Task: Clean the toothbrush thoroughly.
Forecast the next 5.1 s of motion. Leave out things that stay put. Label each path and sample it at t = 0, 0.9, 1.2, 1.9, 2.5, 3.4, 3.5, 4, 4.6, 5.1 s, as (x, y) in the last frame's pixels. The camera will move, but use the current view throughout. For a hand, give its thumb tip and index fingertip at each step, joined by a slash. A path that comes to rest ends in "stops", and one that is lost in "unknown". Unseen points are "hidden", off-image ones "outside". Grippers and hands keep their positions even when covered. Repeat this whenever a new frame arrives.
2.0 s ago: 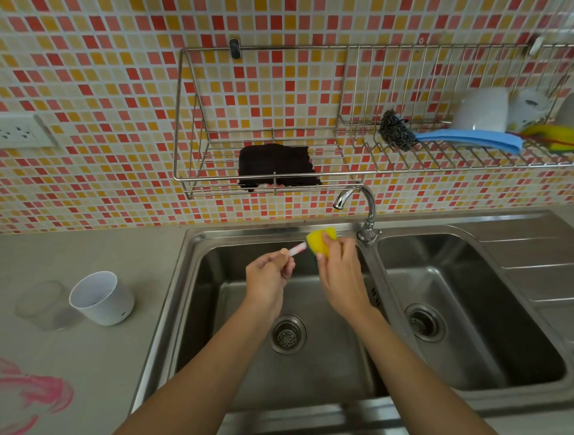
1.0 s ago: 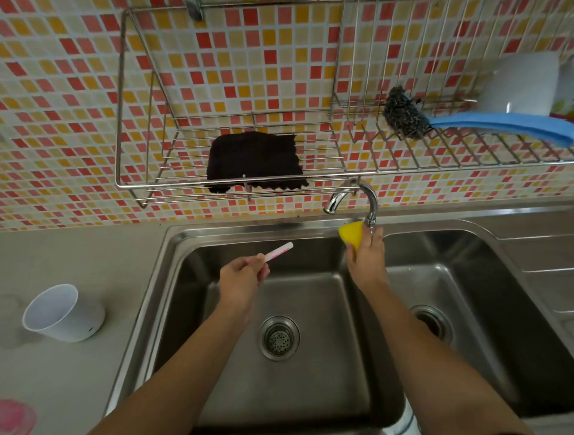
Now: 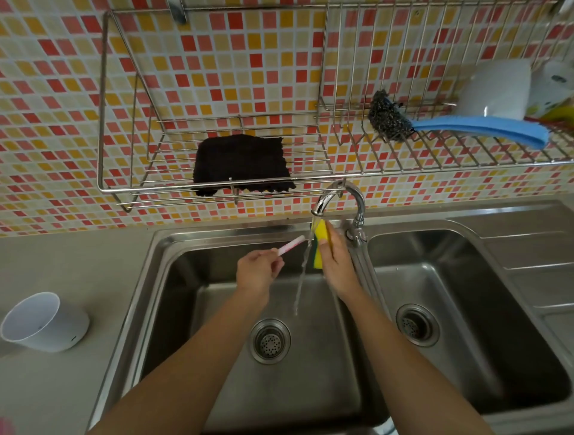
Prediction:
yellow and green sponge: (320, 242) (331, 236) (323, 237) (319, 246) (320, 249) (325, 238) (333, 233) (341, 224) (350, 247) (369, 237)
small white stick (toothbrush): (291, 245) (309, 238) (307, 239) (302, 240) (302, 238) (312, 236) (313, 236) (315, 234) (316, 235) (324, 240)
left hand: (276, 252)/(278, 252) (303, 248)/(310, 246) (307, 241)/(313, 242) (300, 224)/(299, 232) (300, 228)/(304, 236) (311, 222)/(312, 234) (308, 226)/(312, 231) (303, 234)/(310, 237) (297, 234)/(303, 235) (311, 227)/(314, 231)
right hand: (319, 238)/(324, 220) (324, 243)/(328, 224) (325, 242)/(330, 223) (317, 250)/(321, 228) (313, 259)/(322, 231) (325, 254)/(331, 223) (326, 251)/(333, 219) (332, 238)/(343, 210) (345, 240)/(354, 238) (378, 230)/(374, 223)

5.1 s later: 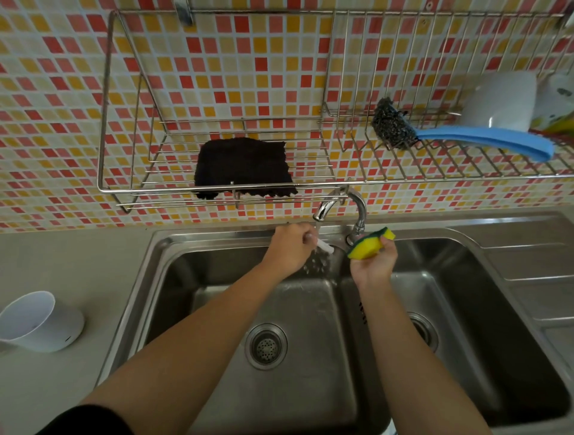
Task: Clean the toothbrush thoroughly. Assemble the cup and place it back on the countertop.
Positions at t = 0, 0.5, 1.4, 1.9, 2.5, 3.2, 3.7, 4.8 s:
yellow and green sponge: (370, 244) (350, 263) (320, 273) (295, 282) (148, 160) (156, 172) stops
small white stick (toothbrush): (324, 246) (303, 266) (264, 281) (241, 290) (134, 283) outside (15, 315) (38, 321)
left hand: (311, 233)/(314, 237) (294, 243)/(296, 245) (262, 286)/(267, 278) (228, 270)/(226, 276) (119, 256)/(118, 266) outside (5, 292)/(13, 295) outside
right hand: (378, 237)/(374, 231) (346, 246)/(359, 239) (307, 291)/(310, 300) (306, 255)/(293, 250) (138, 149)/(170, 125) (42, 186)/(63, 179) outside/(57, 296) (11, 358)/(52, 302)

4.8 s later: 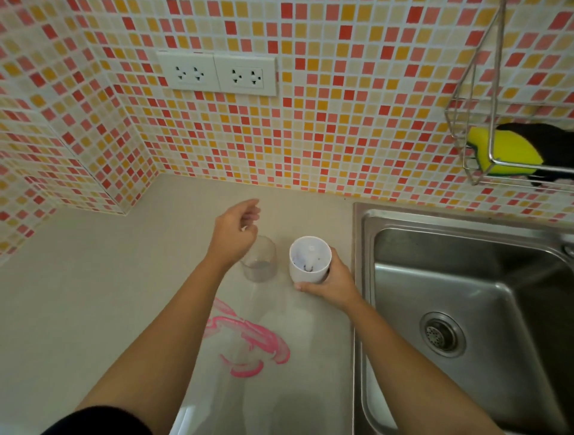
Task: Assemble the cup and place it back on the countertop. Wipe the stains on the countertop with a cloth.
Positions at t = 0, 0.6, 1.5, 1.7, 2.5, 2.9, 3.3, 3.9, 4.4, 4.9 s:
small white stick (toothbrush): (309, 263) (324, 239) hidden hidden hidden hidden hidden hidden hidden hidden
white cup-shaped cover: (310, 261) (346, 245) (307, 274) (303, 275) (303, 286) (304, 279) stops
clear plastic cup: (259, 258) (294, 279) (293, 301) (300, 304) (299, 313) (306, 315) stops
black cloth: (547, 150) (547, 150) (547, 150) (547, 150) (547, 150) (547, 150) (547, 150) (566, 159) (534, 159) outside
left hand: (245, 233)/(250, 207) (300, 306)/(290, 267) (283, 318)/(292, 279) (297, 320)/(293, 281) (285, 318)/(288, 278) (281, 240)/(288, 199) outside outside (565, 141)/(541, 132) outside
right hand: (296, 289)/(315, 249) (349, 275)/(354, 229) (326, 287)/(291, 246) (322, 286)/(280, 251) (327, 292)/(277, 267) (395, 246)/(374, 198) outside outside outside outside

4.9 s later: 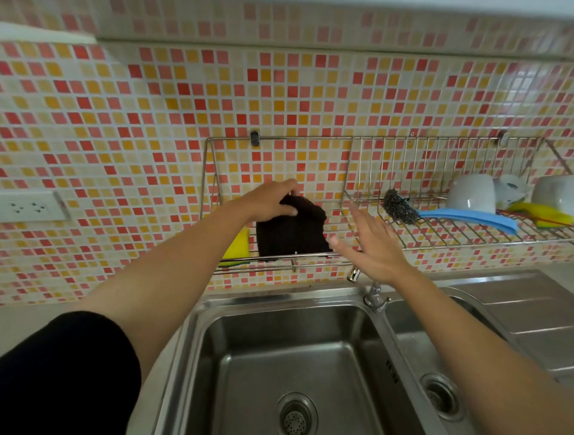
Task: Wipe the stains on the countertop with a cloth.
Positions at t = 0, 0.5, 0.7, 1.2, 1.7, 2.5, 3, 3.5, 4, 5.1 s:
white cup-shaped cover: (83, 413) (83, 413) (83, 413) (83, 413) (83, 413) (82, 408) (87, 374) (79, 373) (79, 366) (92, 359)
black cloth: (291, 229) (224, 223) (112, 292) outside outside outside outside outside outside outside
left hand: (296, 211)/(295, 201) (217, 201)/(217, 148) (97, 295)/(88, 241) outside outside outside outside outside outside outside
right hand: (331, 237)/(348, 203) (224, 213)/(227, 205) (126, 289)/(112, 276) outside outside outside/(104, 386) (53, 421)/(101, 361) (42, 422)/(95, 358) (37, 415)/(95, 353) (56, 404)/(102, 347)

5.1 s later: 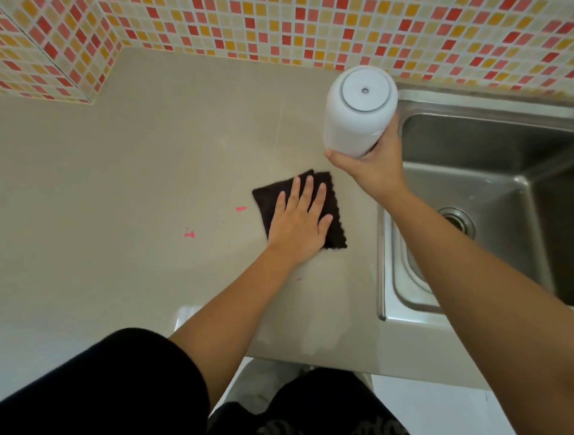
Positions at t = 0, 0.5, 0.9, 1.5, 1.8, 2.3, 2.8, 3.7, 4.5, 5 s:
white cup-shaped cover: (361, 111) (369, 115) (354, 115) (372, 105) (370, 106) (361, 104) (361, 94) (394, 85) (354, 124) (340, 166)
black cloth: (300, 211) (303, 234) (165, 256) (252, 275) (275, 222) (293, 238) (202, 188) (295, 207) (327, 297) (330, 296)
left hand: (323, 225)/(317, 198) (322, 225)/(319, 209) (179, 253)/(183, 231) (257, 273)/(257, 265) (280, 223)/(279, 209) (313, 256)/(321, 241) (217, 188)/(218, 176) (305, 219)/(304, 213) (335, 320)/(339, 308) (335, 324)/(336, 311)
right hand: (328, 150)/(371, 99) (336, 154)/(381, 105) (321, 153)/(365, 106) (336, 141)/(381, 97) (334, 143)/(379, 98) (331, 141)/(374, 94) (328, 135)/(371, 90) (344, 136)/(391, 90) (316, 168)/(351, 125) (305, 210)/(341, 162)

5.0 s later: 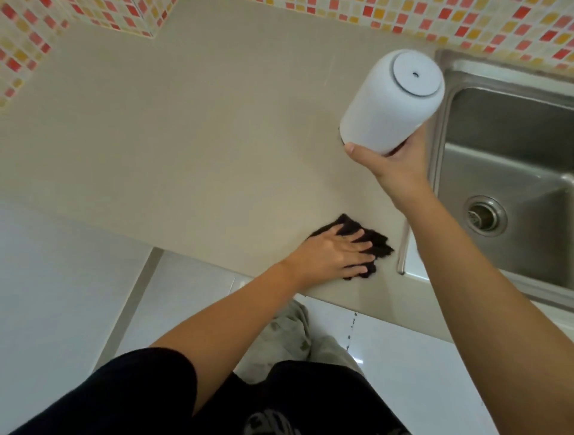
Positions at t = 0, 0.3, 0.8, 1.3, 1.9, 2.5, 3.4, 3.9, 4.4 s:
white cup-shaped cover: (392, 101) (379, 111) (378, 74) (442, 49) (409, 63) (379, 62) stops
black cloth: (352, 246) (252, 243) (258, 193) (272, 93) (340, 205) (325, 156) (377, 243) (519, 230) outside
left hand: (353, 270)/(356, 261) (260, 262)/(264, 249) (266, 209)/(266, 203) (283, 95)/(283, 88) (345, 219)/(348, 218) (340, 163)/(337, 164) (389, 259)/(392, 251) (533, 235)/(506, 220) outside
right hand: (347, 145)/(389, 108) (337, 156)/(376, 115) (335, 118)/(376, 77) (388, 99)/(439, 57) (371, 92)/(421, 65) (390, 136)/(422, 114) (422, 173)/(429, 151) (548, 169)/(531, 164) outside

